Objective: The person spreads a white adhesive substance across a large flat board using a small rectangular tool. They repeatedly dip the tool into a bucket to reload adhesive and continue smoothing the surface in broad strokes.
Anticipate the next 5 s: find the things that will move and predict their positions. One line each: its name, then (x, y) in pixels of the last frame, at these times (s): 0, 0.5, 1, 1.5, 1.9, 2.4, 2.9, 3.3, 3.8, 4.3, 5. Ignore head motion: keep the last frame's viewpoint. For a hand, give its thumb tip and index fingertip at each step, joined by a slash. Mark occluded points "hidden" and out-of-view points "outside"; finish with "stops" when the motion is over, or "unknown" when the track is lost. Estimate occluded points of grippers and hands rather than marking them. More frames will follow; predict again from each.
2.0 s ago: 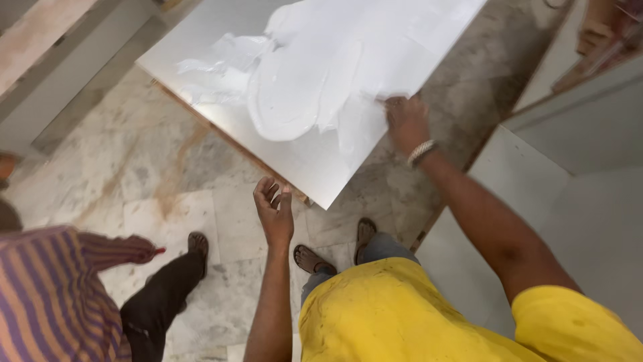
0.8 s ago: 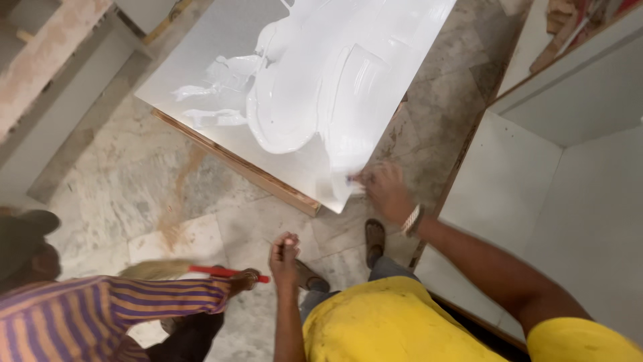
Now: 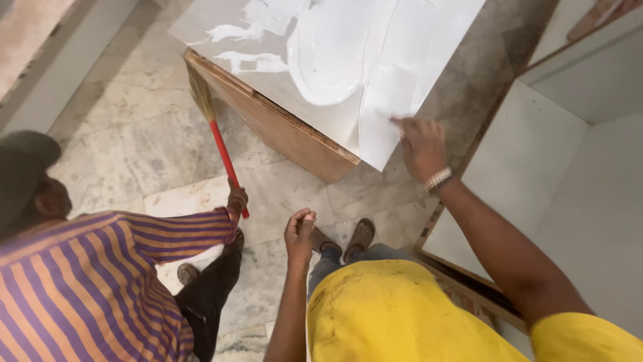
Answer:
small white rectangular spreader card: (395, 121) (411, 167) (420, 135) (384, 72) (336, 154) (317, 140) (365, 104) (360, 129) (350, 116) (288, 102) (341, 111)
left hand: (310, 215)/(309, 208) (308, 148)/(310, 152) (300, 106)/(302, 123) (295, 112)/(301, 127) (248, 122)/(260, 129) (218, 107)/(232, 112) (211, 103)/(220, 113) (224, 121)/(232, 128) (241, 91)/(252, 96) (220, 89)/(231, 91) (262, 98)/(278, 86)
right hand: (404, 141)/(394, 123) (424, 181)/(417, 168) (408, 155)/(417, 137) (390, 91)/(390, 75) (349, 166)/(344, 145) (329, 156)/(328, 134) (362, 120)/(368, 108) (362, 136)/(363, 138) (357, 121)/(355, 116) (302, 120)/(293, 103) (345, 120)/(348, 109)

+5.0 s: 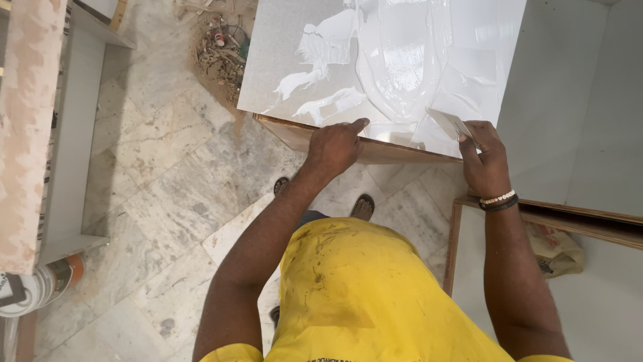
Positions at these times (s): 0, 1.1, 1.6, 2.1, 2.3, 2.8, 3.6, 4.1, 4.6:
small white rectangular spreader card: (452, 128) hidden (419, 102) (470, 34) (486, 29) outside hidden hidden (350, 33)
left hand: (356, 140)/(364, 120) (224, 146)/(191, 140) (202, 123)/(188, 122) (225, 56)/(234, 55) (216, 58)/(227, 59) (149, 34)/(167, 40) (187, 76)/(206, 79) (160, 149)/(180, 138) (210, 207)/(216, 196)
right hand: (462, 136)/(459, 123) (435, 135)/(426, 134) (423, 119)/(419, 115) (474, 49)/(477, 43) (481, 45)/(487, 40) outside (172, 35)/(169, 29) (133, 128)/(129, 123) (318, 67)/(315, 58)

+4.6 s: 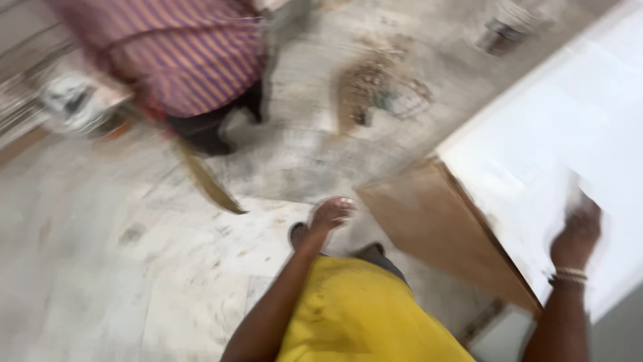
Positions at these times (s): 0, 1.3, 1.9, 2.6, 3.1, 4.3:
small white rectangular spreader card: (577, 191) (523, 54) (621, 221) (508, 98) (614, 234) (567, 229)
left hand: (337, 198)/(342, 193) (467, 134)/(468, 139) (464, 113)/(460, 142) (403, 112)/(413, 133) (423, 127)/(431, 146) (408, 127)/(408, 142)
right hand: (525, 187)/(525, 179) (522, 73)/(526, 62) (612, 222)/(615, 225) (504, 122)/(515, 101) (604, 236)/(611, 233) (557, 243)/(563, 240)

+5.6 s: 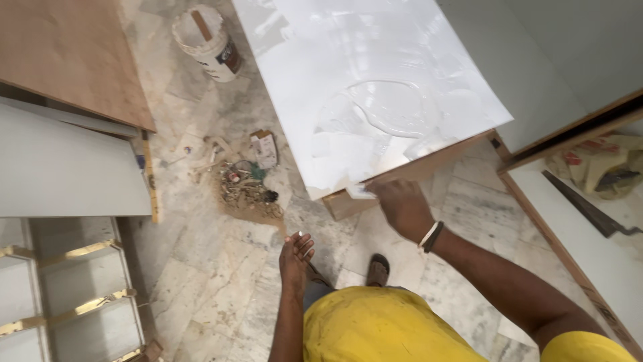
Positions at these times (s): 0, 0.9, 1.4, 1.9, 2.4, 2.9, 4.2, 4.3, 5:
small white rectangular spreader card: (363, 191) (460, 80) (434, 107) (428, 164) (436, 68) (349, 134) (356, 146) (347, 165) (437, 125)
left hand: (286, 239)/(299, 233) (317, 226)/(327, 225) (374, 225)/(382, 219) (338, 213)/(347, 205) (296, 224)/(306, 219) (266, 205)/(278, 202) (284, 164)/(295, 169) (284, 165)/(295, 170) (256, 217)/(271, 218)
right hand: (383, 201)/(371, 185) (472, 87)/(461, 79) (451, 120)/(445, 104) (443, 176)/(440, 166) (433, 82)/(435, 78) (355, 149)/(346, 128) (359, 167)/(359, 146) (354, 181)/(353, 160) (439, 139)/(442, 132)

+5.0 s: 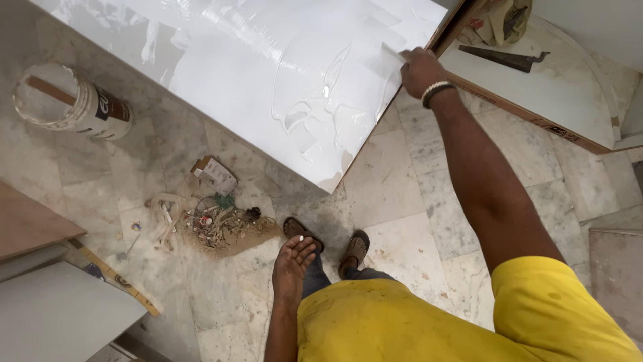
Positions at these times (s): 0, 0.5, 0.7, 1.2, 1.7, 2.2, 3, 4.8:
small white rectangular spreader card: (395, 54) (327, 156) (346, 207) (372, 107) (348, 122) (332, 162) (281, 87) hidden
left hand: (288, 250)/(300, 240) (269, 223)/(285, 218) (257, 213)/(274, 209) (271, 217)/(285, 209) (286, 229)/(296, 223) (280, 229)/(293, 222) (254, 237)/(267, 231) (23, 22)/(57, 31)
right hand: (406, 67)/(401, 58) (345, 163)/(332, 144) (364, 217)/(351, 198) (386, 125)/(379, 107) (367, 136)/(361, 125) (351, 172)/(335, 154) (295, 100)/(289, 78) unknown

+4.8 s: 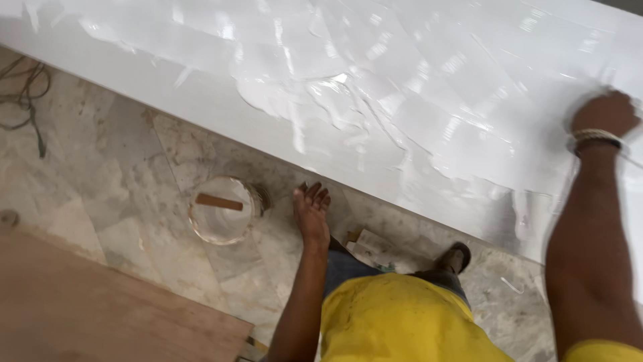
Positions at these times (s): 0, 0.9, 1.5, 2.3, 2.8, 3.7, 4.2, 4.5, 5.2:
small white rectangular spreader card: hidden (418, 188) outside (413, 206) outside outside outside (602, 265) outside
left hand: (297, 193)/(307, 184) (331, 200)/(341, 204) (403, 229)/(408, 224) (342, 221)/(354, 215) (416, 251)/(420, 247) (507, 293)/(510, 288) (464, 288)/(468, 284) (416, 264)/(419, 262) (386, 237)/(391, 232)

